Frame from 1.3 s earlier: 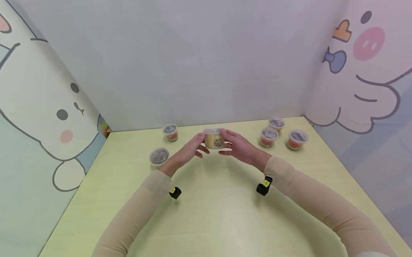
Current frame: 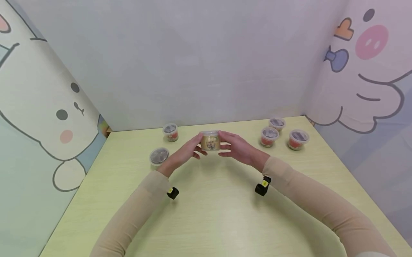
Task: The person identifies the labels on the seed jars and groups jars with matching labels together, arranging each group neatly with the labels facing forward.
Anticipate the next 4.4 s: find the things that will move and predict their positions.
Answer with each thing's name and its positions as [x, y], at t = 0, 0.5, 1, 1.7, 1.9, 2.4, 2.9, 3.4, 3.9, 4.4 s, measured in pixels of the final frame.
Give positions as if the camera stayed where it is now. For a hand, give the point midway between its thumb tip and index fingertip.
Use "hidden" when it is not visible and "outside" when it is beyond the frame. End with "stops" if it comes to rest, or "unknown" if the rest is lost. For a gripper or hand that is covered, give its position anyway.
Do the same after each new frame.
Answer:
wide seed jar with beige label: [210, 141] [206, 142] [199, 143] [190, 147] [187, 150] [183, 154] [182, 157] stops
left hand: [205, 136] [201, 137] [192, 140] [179, 148] [177, 152] [173, 155] [171, 158] stops
right hand: [216, 133] [212, 134] [205, 136] [193, 144] [191, 148] [185, 152] stops

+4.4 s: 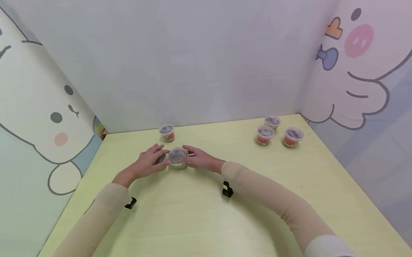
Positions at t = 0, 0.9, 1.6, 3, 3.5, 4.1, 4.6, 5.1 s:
small seed jar with red label: [264, 135] [264, 135] [264, 135] [263, 137] [257, 139] [258, 139] [258, 139] [254, 141]
right hand: [180, 153] [191, 153] [249, 127] [270, 132] [266, 133] [267, 134] [267, 134] [262, 137]

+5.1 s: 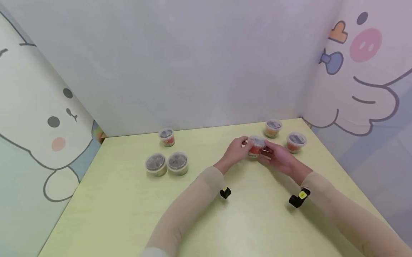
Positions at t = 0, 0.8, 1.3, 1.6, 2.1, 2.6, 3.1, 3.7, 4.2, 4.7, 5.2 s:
small seed jar with red label: [256, 146] [234, 141] [224, 143] [221, 143] [220, 141] [220, 142] stops
left hand: [252, 139] [228, 132] [217, 134] [215, 134] [213, 132] [215, 134] [216, 137] [212, 138] stops
right hand: [263, 142] [240, 134] [229, 137] [227, 137] [226, 135] [226, 135] [226, 136] [224, 136] stops

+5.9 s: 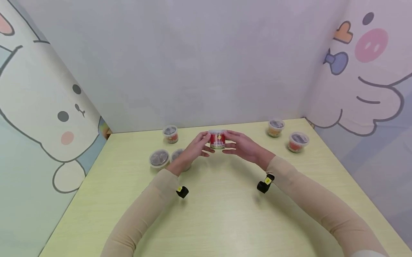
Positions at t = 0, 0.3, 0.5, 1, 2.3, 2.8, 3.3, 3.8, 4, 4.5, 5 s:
small seed jar with red label: [217, 139] [213, 133] [208, 130] [194, 127] [189, 133] stops
left hand: [211, 134] [206, 128] [203, 124] [188, 122] [184, 134] [181, 130] [182, 129] [180, 127] [182, 125] [214, 124] [248, 130]

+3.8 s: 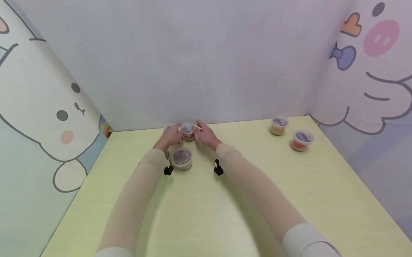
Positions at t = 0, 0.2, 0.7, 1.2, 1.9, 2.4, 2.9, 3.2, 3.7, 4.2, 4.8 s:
small seed jar with orange label: [279, 126] [279, 126] [279, 126] [276, 126] [273, 132] [270, 136] [269, 137] [269, 137] [264, 137] [245, 134] [227, 139]
left hand: [180, 125] [182, 123] [216, 122] [251, 128] [266, 132] [267, 136] [267, 139] [268, 138] [264, 134] [243, 130] [222, 134]
right hand: [195, 123] [200, 123] [245, 118] [281, 118] [281, 126] [277, 129] [276, 130] [277, 130] [270, 128] [252, 128] [232, 133]

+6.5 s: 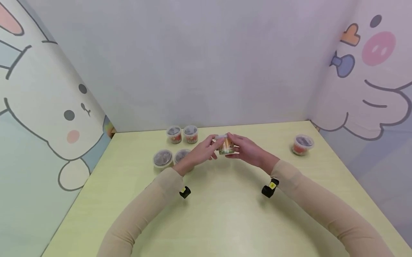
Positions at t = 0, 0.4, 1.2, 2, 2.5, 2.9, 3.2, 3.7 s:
small seed jar with orange label: [225, 144] [223, 144] [219, 146] [217, 147] [211, 148] [206, 152] [204, 156] [204, 158]
left hand: [223, 138] [220, 138] [214, 137] [212, 139] [206, 144] [202, 150] [201, 155] unknown
right hand: [226, 137] [226, 136] [222, 139] [221, 140] [214, 143] [209, 149] [207, 153] [206, 155]

